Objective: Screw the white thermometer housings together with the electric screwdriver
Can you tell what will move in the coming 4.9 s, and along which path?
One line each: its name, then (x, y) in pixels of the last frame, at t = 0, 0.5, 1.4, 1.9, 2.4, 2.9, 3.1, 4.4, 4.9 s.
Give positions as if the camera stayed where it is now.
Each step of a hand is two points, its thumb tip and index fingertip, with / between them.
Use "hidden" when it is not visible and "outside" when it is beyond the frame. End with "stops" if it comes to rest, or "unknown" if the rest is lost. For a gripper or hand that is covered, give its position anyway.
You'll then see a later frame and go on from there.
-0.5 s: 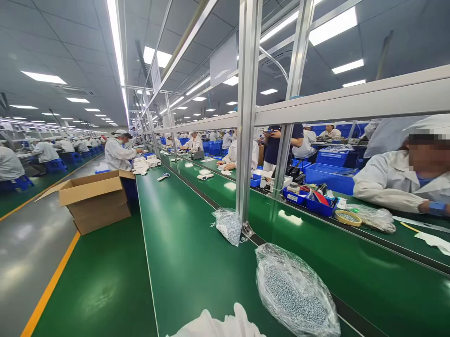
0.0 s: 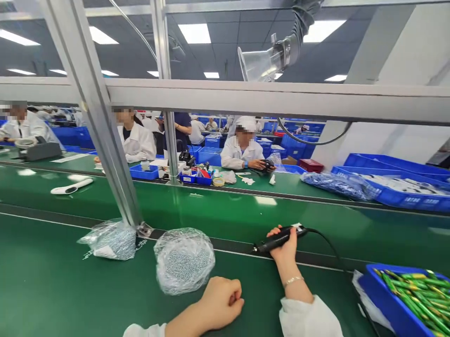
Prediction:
left hand: (238, 303)/(236, 304) (235, 303)/(233, 302) (234, 297)/(226, 297) unknown

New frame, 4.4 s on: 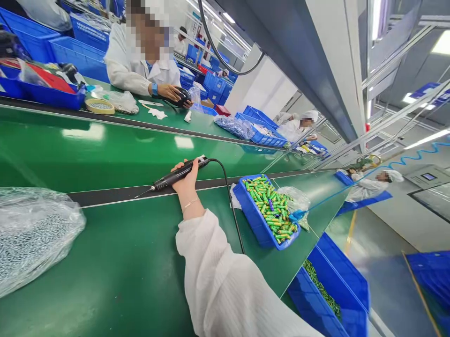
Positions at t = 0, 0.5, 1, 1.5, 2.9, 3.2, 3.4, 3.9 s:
black electric screwdriver: hidden hidden (185, 172) (191, 173) (195, 166) (193, 165) (188, 162) (121, 189)
white thermometer housing: hidden hidden hidden hidden hidden (124, 284) (123, 284) (130, 275)

